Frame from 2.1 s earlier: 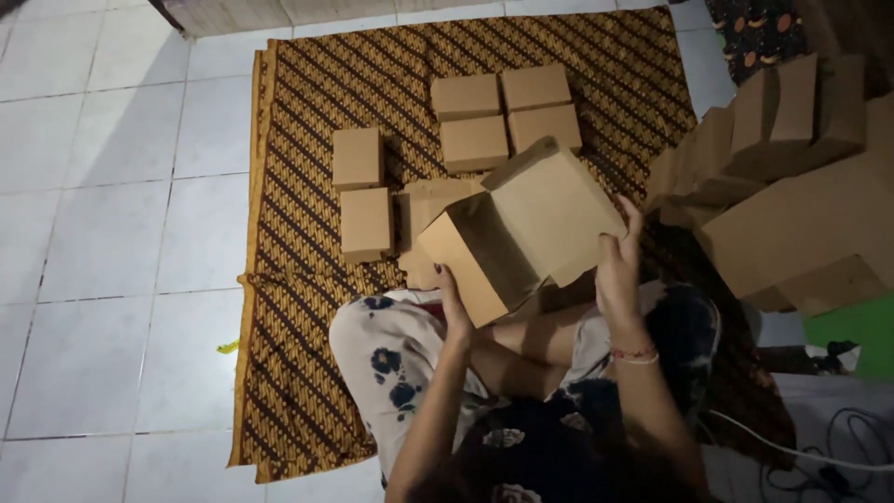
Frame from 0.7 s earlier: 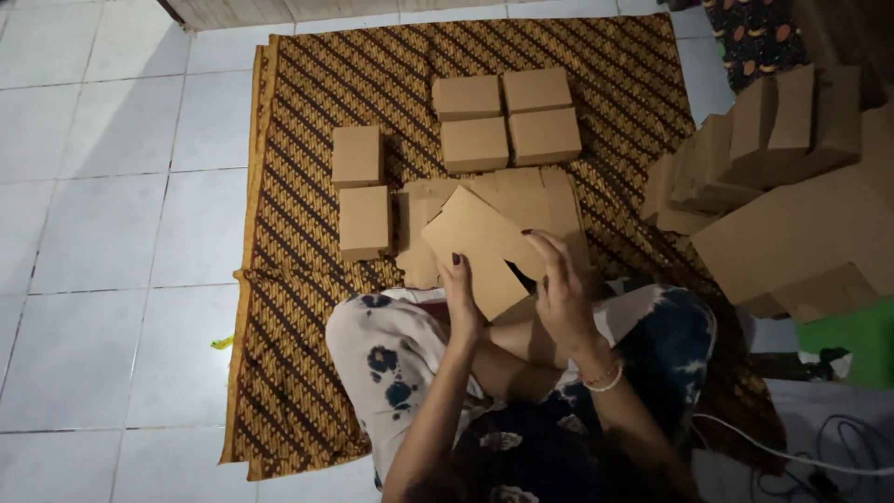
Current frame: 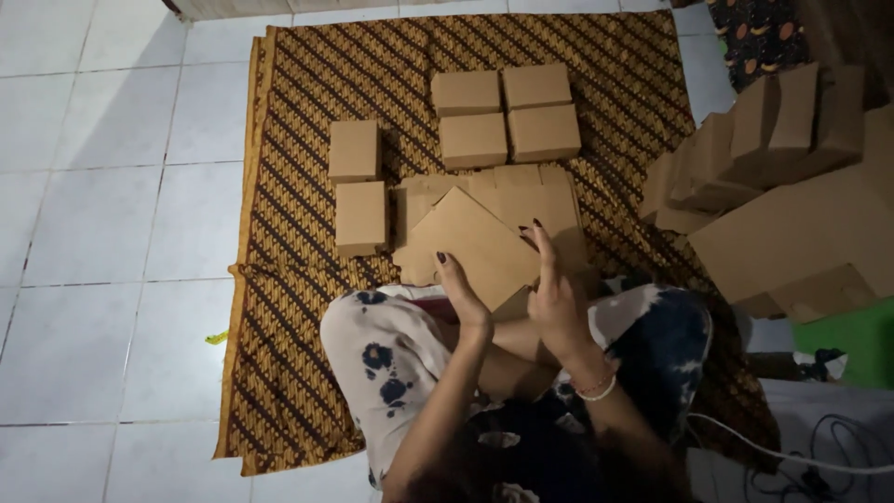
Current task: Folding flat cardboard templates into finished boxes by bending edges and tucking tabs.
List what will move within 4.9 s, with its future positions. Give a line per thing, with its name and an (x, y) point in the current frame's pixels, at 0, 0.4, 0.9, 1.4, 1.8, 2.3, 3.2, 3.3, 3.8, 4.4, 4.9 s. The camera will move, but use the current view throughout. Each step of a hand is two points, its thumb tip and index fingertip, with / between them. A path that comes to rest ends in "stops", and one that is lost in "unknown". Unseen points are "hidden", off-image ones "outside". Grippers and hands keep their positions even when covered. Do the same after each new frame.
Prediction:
brown cardboard box with lid: (476, 246) (470, 242) (504, 231) (494, 234) (498, 224) (542, 119) (532, 56) (533, 58) (536, 80) stops
brown die-cut cardboard box template: (506, 198) (506, 198) (506, 198) (506, 198) (506, 198) (506, 198) (506, 198) (506, 198) (506, 198) (506, 198) (527, 300)
left hand: (440, 249)/(433, 239) (448, 246)/(442, 230) (433, 240)/(439, 226) (456, 251)/(436, 228) (458, 252)/(441, 226) (503, 281)/(501, 280) (510, 277)/(499, 273) (511, 277)/(500, 274) (510, 284)/(504, 284) (507, 304)/(504, 306) (498, 313)/(498, 302)
right hand: (541, 280)/(534, 219) (508, 304)/(506, 229) (537, 278)/(527, 239) (515, 284)/(554, 238) (536, 244)/(556, 234) (576, 136)/(587, 142) (566, 56)/(571, 60) (566, 61)/(572, 63) (555, 111)/(567, 107) (540, 263)/(582, 242) (564, 247)/(578, 243)

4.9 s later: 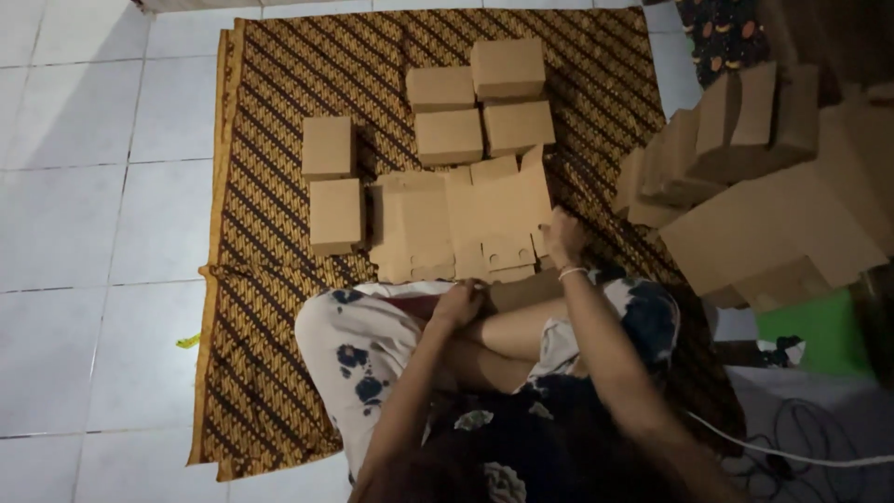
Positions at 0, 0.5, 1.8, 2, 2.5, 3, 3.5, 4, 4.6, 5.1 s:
brown die-cut cardboard box template: (467, 219) (463, 217) (461, 171) (450, 182) (415, 239) (457, 237) (462, 252) (456, 233) (464, 247) (458, 235)
left hand: (481, 294)/(481, 285) (482, 289)/(484, 276) (440, 273)/(438, 254) (437, 254)/(409, 222) (423, 254)/(394, 222) (412, 289)/(426, 230) (418, 290)/(440, 238) (401, 242)/(392, 223) (441, 235)/(445, 247) (456, 248)/(448, 225)
right hand: (541, 227)/(554, 221) (546, 214)/(547, 202) (545, 215)/(546, 189) (522, 239)/(517, 214) (448, 319)/(433, 292) (543, 208)/(547, 164) (533, 205)/(519, 194) (532, 197)/(524, 198) (515, 212)/(510, 213) (512, 204)/(512, 205)

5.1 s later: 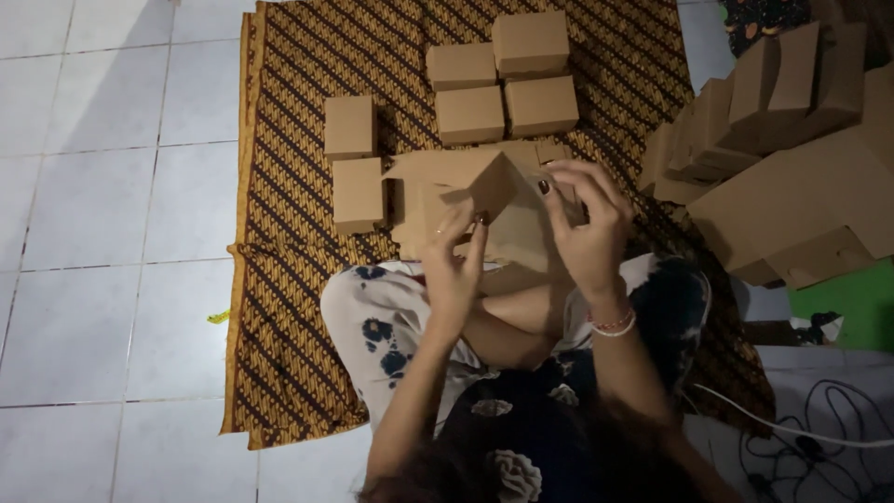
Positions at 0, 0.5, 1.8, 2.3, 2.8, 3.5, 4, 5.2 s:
brown die-cut cardboard box template: (492, 210) (489, 207) (485, 203) (484, 199) (479, 196) (500, 207) (522, 191) (496, 198)
left hand: (482, 224)/(476, 200) (496, 225)/(482, 195) (496, 222)/(488, 194) (500, 225)/(490, 193) (507, 219)/(497, 190) (411, 207)/(433, 207) (470, 221)/(458, 203) (539, 256)/(530, 246)
right hand: (546, 180)/(545, 182) (527, 197)/(531, 200) (512, 204)/(516, 204) (521, 200)/(520, 198) (513, 204)/(511, 201) (578, 177)/(576, 176) (621, 179)/(623, 176) (536, 228)/(535, 231)

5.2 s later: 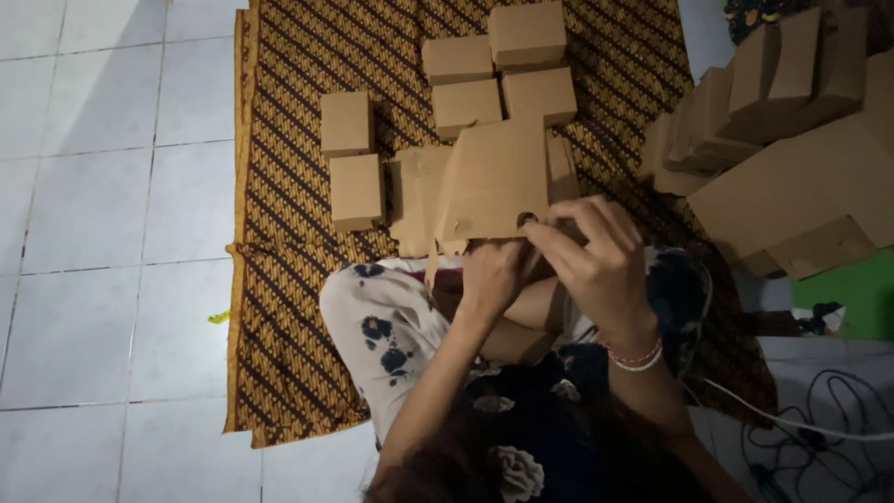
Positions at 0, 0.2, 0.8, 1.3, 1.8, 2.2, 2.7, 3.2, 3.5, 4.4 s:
brown die-cut cardboard box template: (492, 193) (492, 192) (490, 214) (491, 219) (492, 215) (489, 215) (490, 216) (489, 215) (490, 216) (487, 222)
left hand: (537, 250)/(528, 241) (532, 276)/(521, 243) (537, 233)/(526, 232) (539, 215)/(537, 212) (529, 206)/(534, 219) (528, 205)/(537, 212) (528, 206)/(534, 213) (527, 212)/(532, 219) (533, 205)/(540, 220) (515, 205)/(516, 210)
right hand: (532, 223)/(532, 225) (532, 216)/(537, 222) (544, 199)/(543, 198) (550, 193)/(551, 196) (550, 197)/(552, 202) (550, 199)/(551, 202) (548, 201)/(548, 201) (547, 202)/(547, 202) (551, 196)/(549, 195) (552, 202)/(559, 205)

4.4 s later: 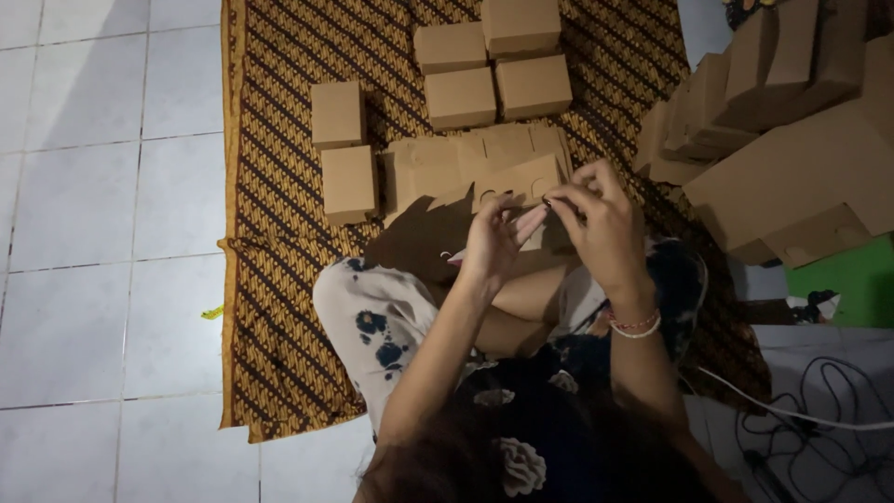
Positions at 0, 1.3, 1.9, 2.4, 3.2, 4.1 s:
brown die-cut cardboard box template: (483, 217) (489, 248) (507, 243) (516, 235) (488, 205) (490, 215)
left hand: (511, 199)/(512, 204) (549, 225)/(536, 245) (456, 182)/(503, 210) (486, 206)/(483, 206) (490, 194)/(489, 180) (483, 242)/(491, 223)
right hand: (548, 195)/(555, 199) (541, 220)/(525, 218) (550, 206)/(542, 206) (552, 196)/(547, 194) (557, 175)/(554, 173) (534, 186)/(532, 186)

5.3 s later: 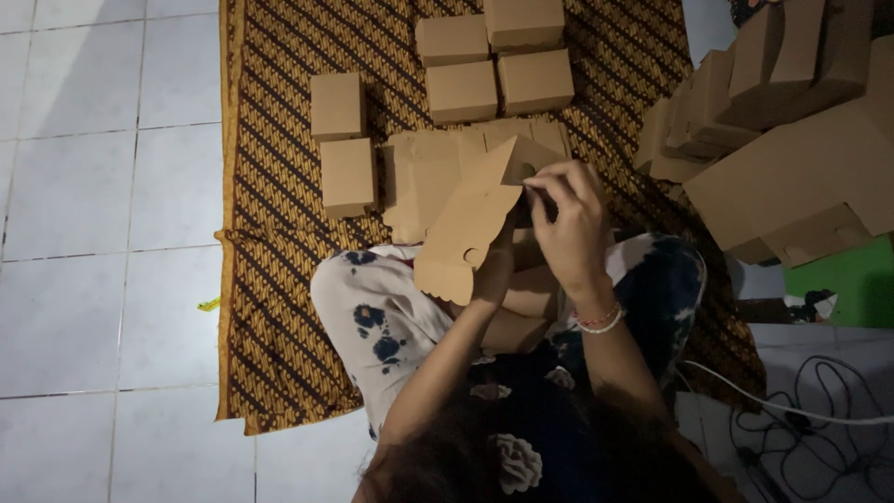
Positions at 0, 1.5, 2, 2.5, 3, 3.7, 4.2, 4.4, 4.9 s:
brown die-cut cardboard box template: (486, 210) (471, 201) (464, 202) (490, 203) (496, 220) (486, 202) (487, 200) stops
left hand: (476, 228)/(479, 211) (499, 199)/(486, 197) (504, 224)/(496, 227) (530, 214)/(504, 204) (498, 185)/(512, 203) (499, 193)/(502, 209) (502, 199)/(500, 211) (500, 201)/(498, 210) (493, 204)/(489, 184)
right hand: (531, 187)/(528, 187) (518, 209)/(508, 185) (484, 220)/(480, 220) (561, 174)/(541, 166) (544, 174)/(533, 176) (532, 179)/(523, 176) (534, 175)/(531, 174) stops

